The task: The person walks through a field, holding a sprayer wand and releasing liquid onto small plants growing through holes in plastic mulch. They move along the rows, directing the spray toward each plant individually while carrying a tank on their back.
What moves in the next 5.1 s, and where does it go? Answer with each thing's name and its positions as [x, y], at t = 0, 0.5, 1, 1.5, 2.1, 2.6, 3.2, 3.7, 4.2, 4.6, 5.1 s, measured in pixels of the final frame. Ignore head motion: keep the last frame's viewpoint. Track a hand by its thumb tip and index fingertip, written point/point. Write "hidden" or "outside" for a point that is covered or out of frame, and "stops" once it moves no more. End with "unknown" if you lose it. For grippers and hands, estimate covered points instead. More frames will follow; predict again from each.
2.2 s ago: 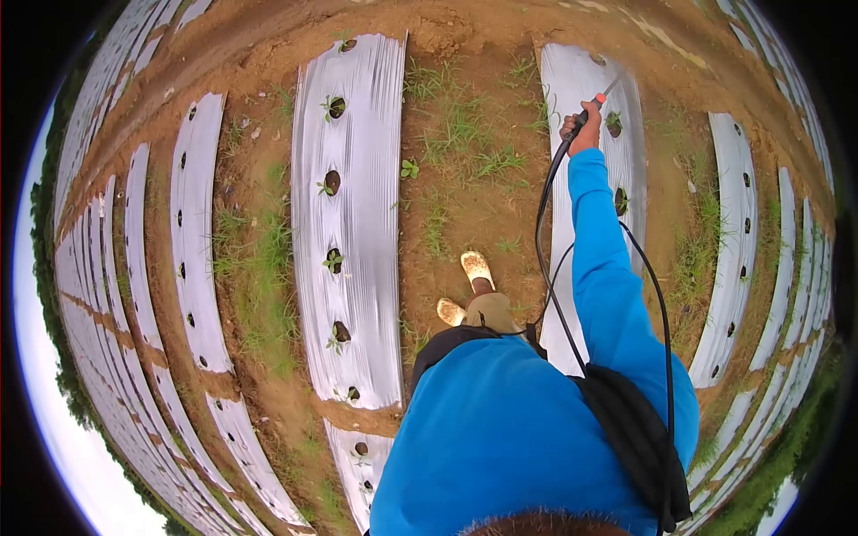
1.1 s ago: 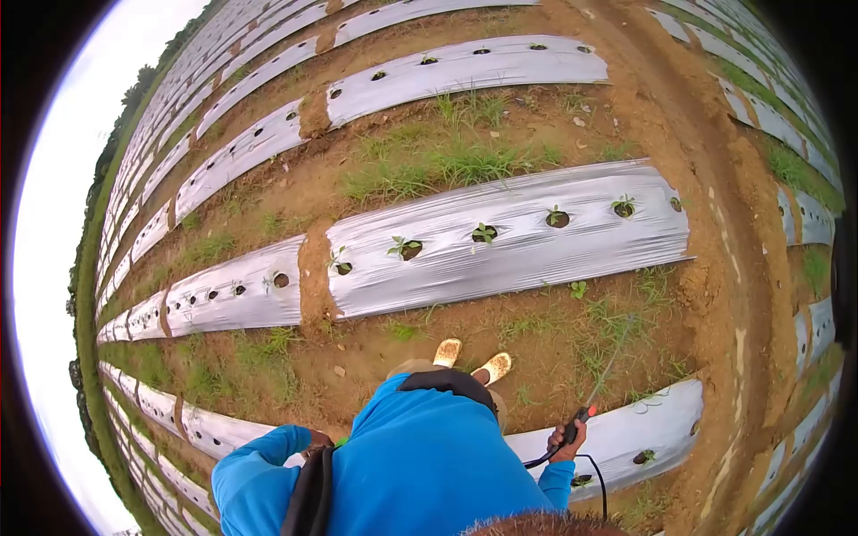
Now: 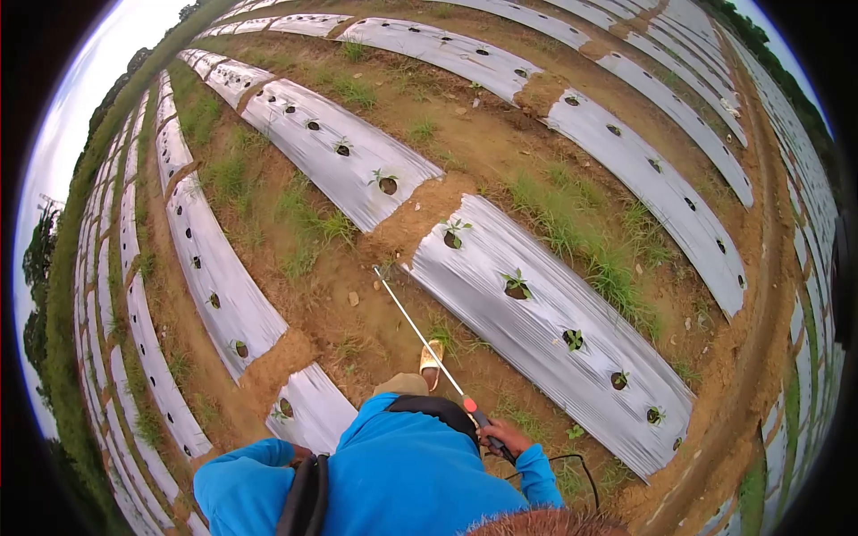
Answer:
metal sprayer wand with black and red handle: [442, 366] [357, 281] [295, 242] [244, 203] [251, 187] [216, 150] [182, 146] [169, 141] [167, 126] [172, 116] [178, 110]
right hand: [482, 430]/[481, 433] [395, 316]/[404, 322] [331, 254]/[339, 259] [277, 212]/[280, 216] [264, 191]/[277, 192] [229, 151]/[233, 152] [194, 139]/[199, 139] [180, 135]/[185, 135] [172, 122]/[177, 123] [172, 110]/[176, 117] [178, 110]/[179, 110]

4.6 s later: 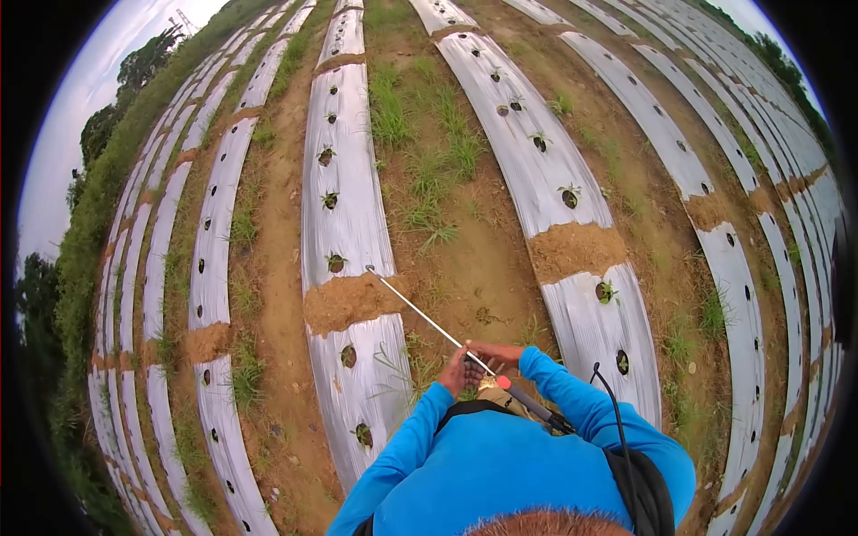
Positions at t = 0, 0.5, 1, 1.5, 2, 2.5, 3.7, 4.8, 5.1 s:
metal sprayer wand with black and red handle: [460, 346] [447, 227] [448, 143] [421, 67] [387, 43] [380, 30] [394, 5] outside outside
left hand: [462, 346]/[476, 358] [406, 229]/[414, 238] [375, 122]/[381, 127] [352, 147]/[354, 152] [369, 97]/[371, 99] [363, 48]/[365, 50] [354, 20]/[355, 21] [364, 10]/[365, 11] outside
right hand: [478, 343]/[473, 362] [448, 238]/[456, 244] [447, 152]/[454, 158] [422, 71]/[430, 75] [406, 44]/[410, 48] [396, 27]/[400, 31] [394, 6]/[395, 8] outside outside

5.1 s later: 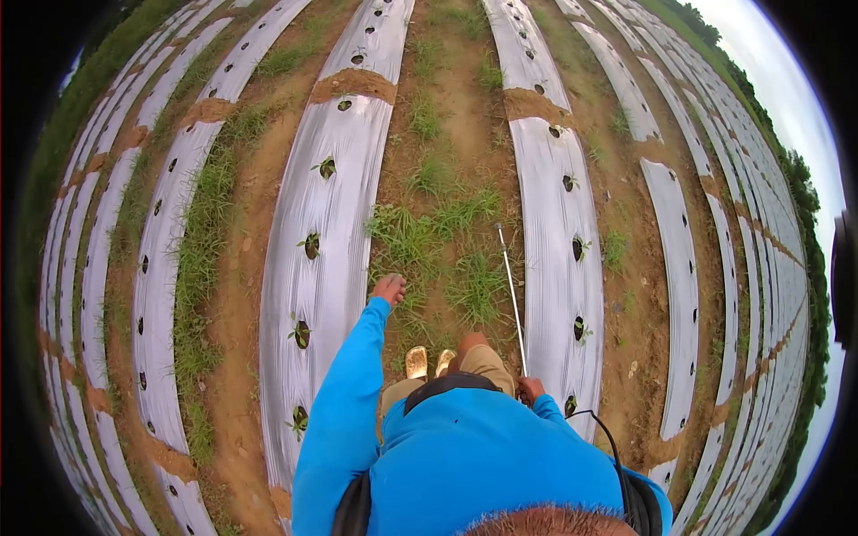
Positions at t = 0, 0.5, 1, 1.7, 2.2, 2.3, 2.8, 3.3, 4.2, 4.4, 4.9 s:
metal sprayer wand with black and red handle: [515, 308] [491, 212] [466, 128] [452, 65] [456, 31] [457, 30] [466, 13] outside outside outside outside
left hand: [399, 280]/[402, 286] [382, 289]/[374, 290] [383, 180]/[376, 191] [382, 67]/[382, 72] [394, 48]/[393, 54] [399, 43]/[397, 48] [418, 1]/[418, 5] [425, 4]/[422, 7] outside stops
right hand: [514, 387]/[518, 390] [498, 251]/[504, 258] [493, 152]/[497, 156] [466, 76]/[470, 81] [470, 38]/[473, 41] [471, 36]/[473, 40] [476, 16]/[478, 19] [477, 0]/[479, 3] outside outside outside

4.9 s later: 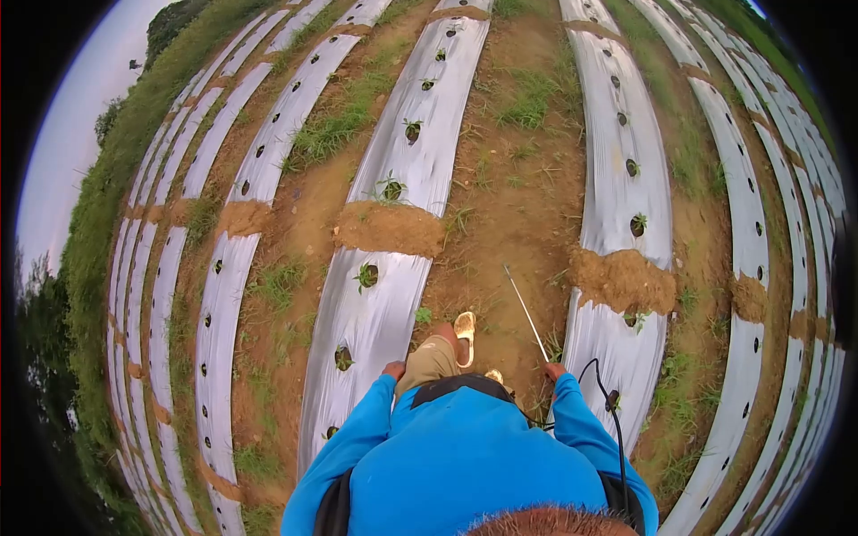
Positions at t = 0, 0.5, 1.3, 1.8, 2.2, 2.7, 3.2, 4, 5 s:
metal sprayer wand with black and red handle: [531, 322] [548, 236] [563, 101] [565, 76] [559, 38] [547, 20] [545, 6] outside outside
left hand: [408, 366]/[407, 368] [437, 220]/[438, 227] [475, 120]/[472, 123] [492, 80]/[491, 83] [493, 20]/[494, 22] [500, 15]/[497, 20] [497, 3]/[497, 6] outside outside
right hand: [544, 368]/[543, 374] [558, 278]/[560, 288] [578, 118]/[581, 129] [577, 87]/[580, 92] [570, 46]/[574, 48] [560, 25]/[562, 31] [555, 9]/[557, 11] outside outside

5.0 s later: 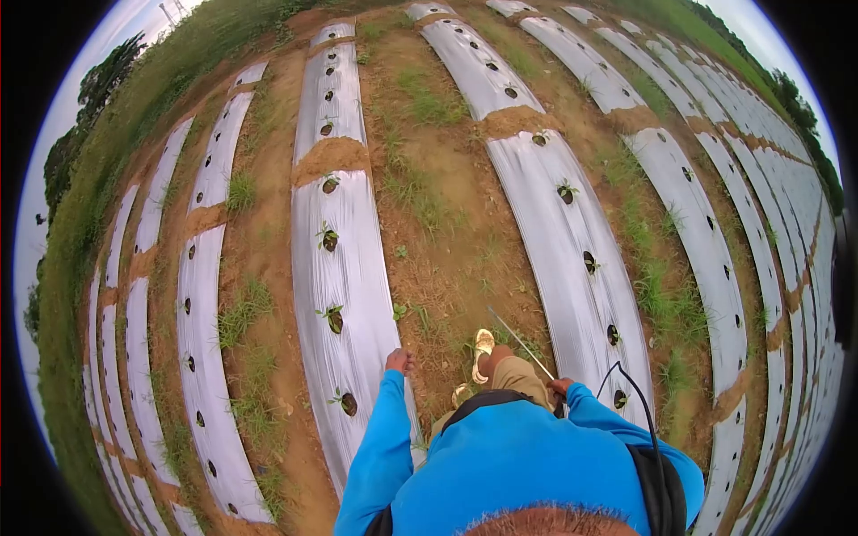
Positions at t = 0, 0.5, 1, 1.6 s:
metal sprayer wand with black and red handle: [527, 350] [477, 221] [456, 145] [445, 95]
left hand: [406, 350]/[409, 356] [399, 310]/[397, 314] [386, 201]/[386, 206] [369, 109]/[370, 112]
right hand: [547, 384]/[552, 393] [497, 243]/[505, 252] [480, 167]/[488, 174] [455, 99]/[462, 109]

